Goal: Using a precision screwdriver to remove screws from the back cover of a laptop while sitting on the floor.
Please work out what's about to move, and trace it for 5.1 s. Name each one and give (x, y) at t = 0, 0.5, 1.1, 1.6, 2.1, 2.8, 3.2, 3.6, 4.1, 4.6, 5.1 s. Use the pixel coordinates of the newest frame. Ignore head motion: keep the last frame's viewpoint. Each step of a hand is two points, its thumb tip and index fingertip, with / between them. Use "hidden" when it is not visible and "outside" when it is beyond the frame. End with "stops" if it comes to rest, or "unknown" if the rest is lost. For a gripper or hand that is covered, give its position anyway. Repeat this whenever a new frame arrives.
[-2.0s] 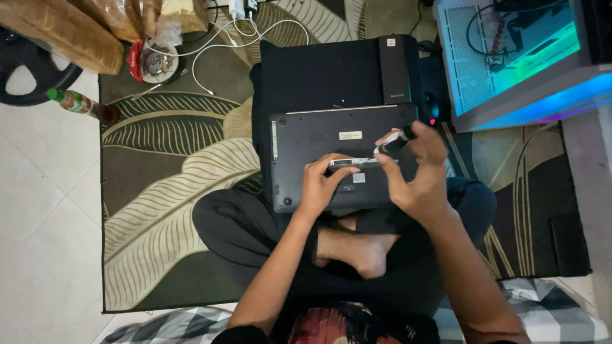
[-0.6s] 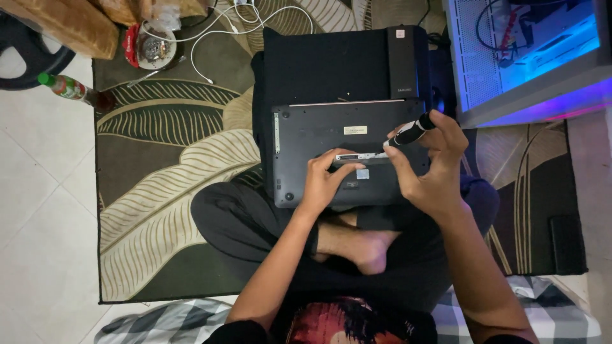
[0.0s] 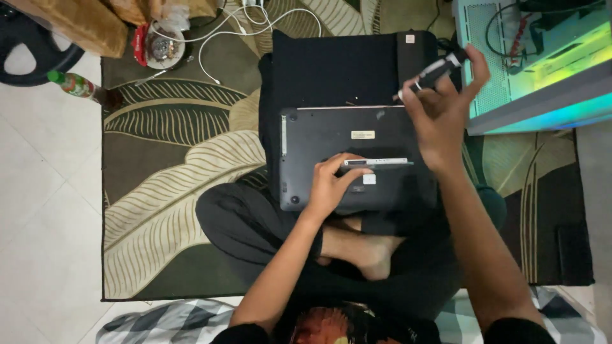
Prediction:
black and silver precision screwdriver: (432, 74) (374, 43) (364, 60) (360, 65) (369, 61) (376, 89) (371, 98) (386, 62) (383, 64) (373, 85) (392, 67)
small metal bracket: (395, 97) (352, 72) (346, 84) (346, 89) stops
right hand: (405, 91)/(463, 53) (359, 57)/(391, 14) (348, 74)/(358, 52) (346, 79)/(356, 55) (354, 70)/(361, 59) (365, 98)/(370, 85) (368, 109)/(366, 94) (372, 66)/(372, 65) (364, 81)/(376, 74) (365, 94)/(370, 82) (381, 81)/(387, 67)

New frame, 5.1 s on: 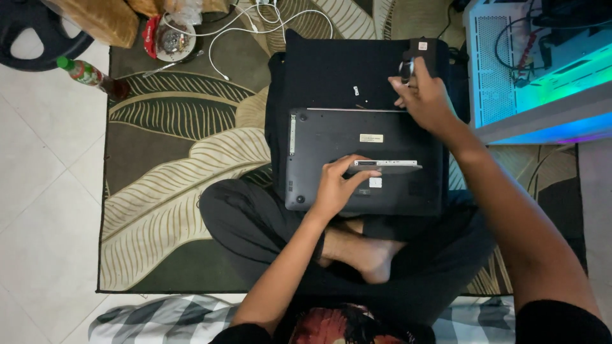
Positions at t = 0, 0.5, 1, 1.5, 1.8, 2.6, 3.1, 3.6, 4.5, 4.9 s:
black and silver precision screwdriver: (406, 71) (452, 138) (432, 154) (435, 154) (442, 153) (445, 159) (449, 129) (444, 134) (420, 136) (424, 137)
silver metal drive cover plate: hidden (377, 159) (381, 163) (384, 164) (384, 162) (393, 165) (394, 169) stops
left hand: (380, 174)/(377, 162) (375, 162)/(363, 149) (377, 165)/(372, 157) (378, 164)/(373, 159) (382, 163)/(359, 133) (387, 166)/(361, 134) (389, 168)/(399, 154) (398, 173)/(396, 151) stops
right hand: (394, 84)/(401, 70) (428, 144)/(413, 149) (401, 162)/(418, 166) (403, 161)/(420, 167) (415, 159)/(423, 167) (433, 153)/(421, 146) (432, 127)/(496, 109) (427, 137)/(480, 120) (403, 141)/(429, 126) (412, 141)/(436, 125)

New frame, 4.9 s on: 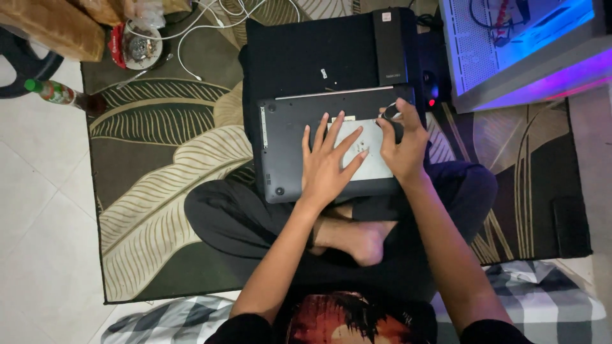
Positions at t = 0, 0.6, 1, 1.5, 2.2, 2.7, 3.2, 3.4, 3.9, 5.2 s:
black and silver precision screwdriver: (390, 112) (397, 108) (396, 110) (400, 106) (395, 110) (396, 111) (413, 111) (412, 111) (418, 113) (373, 115)
left hand: (367, 152)/(362, 130) (368, 152)/(363, 130) (367, 152)/(362, 130) (368, 152)/(361, 130) (367, 152)/(362, 129) (368, 151)/(362, 130) (367, 152)/(363, 130) (362, 141)/(359, 122) (365, 117)/(363, 114) (351, 161)/(329, 119)
right hand: (380, 118)/(399, 98) (383, 116)/(409, 95) (376, 117)/(414, 97) (383, 114)/(418, 92) (381, 119)/(412, 99) (383, 119)/(413, 97) (397, 113)/(446, 96) (395, 116)/(447, 94) (402, 117)/(452, 97) (356, 119)/(388, 96)

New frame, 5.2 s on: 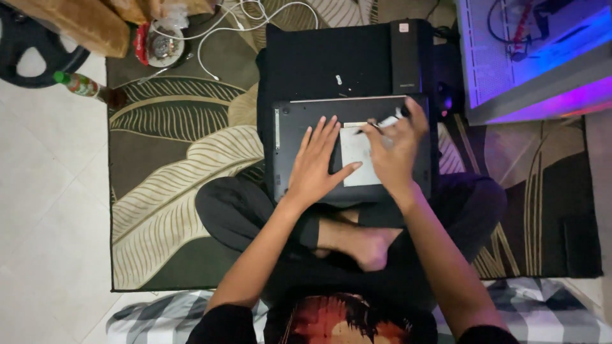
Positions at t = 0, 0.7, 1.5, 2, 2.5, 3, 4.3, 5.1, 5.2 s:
black and silver precision screwdriver: (385, 122) (365, 112) (347, 122) (351, 120) (352, 120) (355, 119) (359, 115) (383, 104) (388, 103)
left hand: (361, 166)/(341, 124) (360, 165)/(341, 127) (356, 166)/(340, 128) (355, 166)/(340, 128) (355, 165)/(339, 127) (359, 165)/(341, 129) (356, 166)/(340, 128) (348, 133)/(346, 131) (347, 131)/(346, 131)
right hand: (368, 125)/(401, 105) (353, 121)/(386, 92) (340, 131)/(349, 109) (338, 132)/(355, 104) (341, 131)/(359, 104) (340, 129)/(366, 100) (350, 127)/(374, 96) (369, 110)/(414, 81) (371, 109)/(418, 81)

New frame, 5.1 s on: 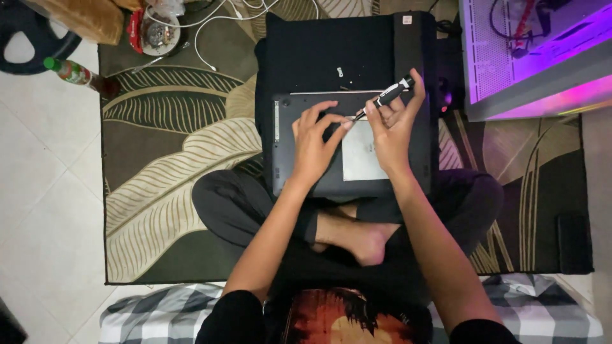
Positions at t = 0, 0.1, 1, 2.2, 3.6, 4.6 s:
black and silver precision screwdriver: (386, 97) (391, 96) (402, 95) (399, 168) (374, 231) (444, 153)
slim laptop optical drive: (372, 150) (372, 150) (372, 150) (365, 158) (350, 249) (333, 238)
silver metal drive cover plate: (372, 150) (372, 150) (372, 150) (367, 157) (353, 251) (406, 143)
left hand: (350, 126)/(347, 124) (349, 124)/(348, 124) (354, 68)/(352, 70) (352, 170)/(336, 146) (328, 224)/(356, 230) (310, 219)/(326, 217)
right hand: (371, 103)/(419, 73) (374, 102)/(423, 73) (387, 98)/(428, 74) (381, 170)/(399, 158) (354, 246)/(359, 216) (425, 148)/(429, 150)

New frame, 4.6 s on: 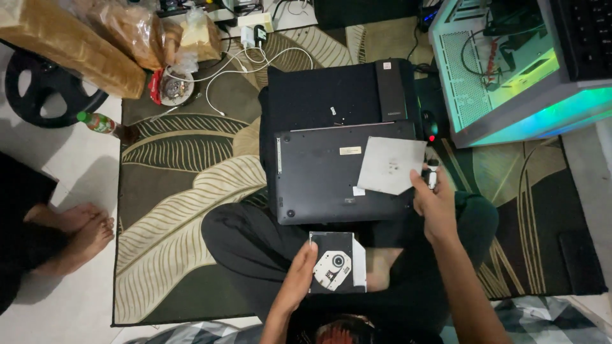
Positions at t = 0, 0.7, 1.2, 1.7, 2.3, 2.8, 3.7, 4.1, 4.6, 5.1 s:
black and silver precision screwdriver: (431, 176) (414, 175) (404, 158) (389, 162) (391, 167) (389, 167) stops
slim laptop optical drive: (337, 262) (342, 186) (347, 144) stops
silver metal drive cover plate: (391, 165) (373, 165) stops
left hand: (314, 244)/(329, 243) (341, 196)/(326, 166) (345, 150)/(333, 138) (348, 152)/(334, 138) (343, 147)/(336, 138) (349, 152)/(335, 138) (352, 154)/(335, 140) (352, 153)/(334, 140) (356, 155)/(337, 139) (352, 153)/(335, 139)
right hand: (414, 172)/(418, 174) (407, 172)/(404, 169) (398, 154)/(398, 147) (381, 157)/(378, 151) (382, 160)/(376, 158) (381, 162)/(373, 159) (380, 160)/(376, 153) stops

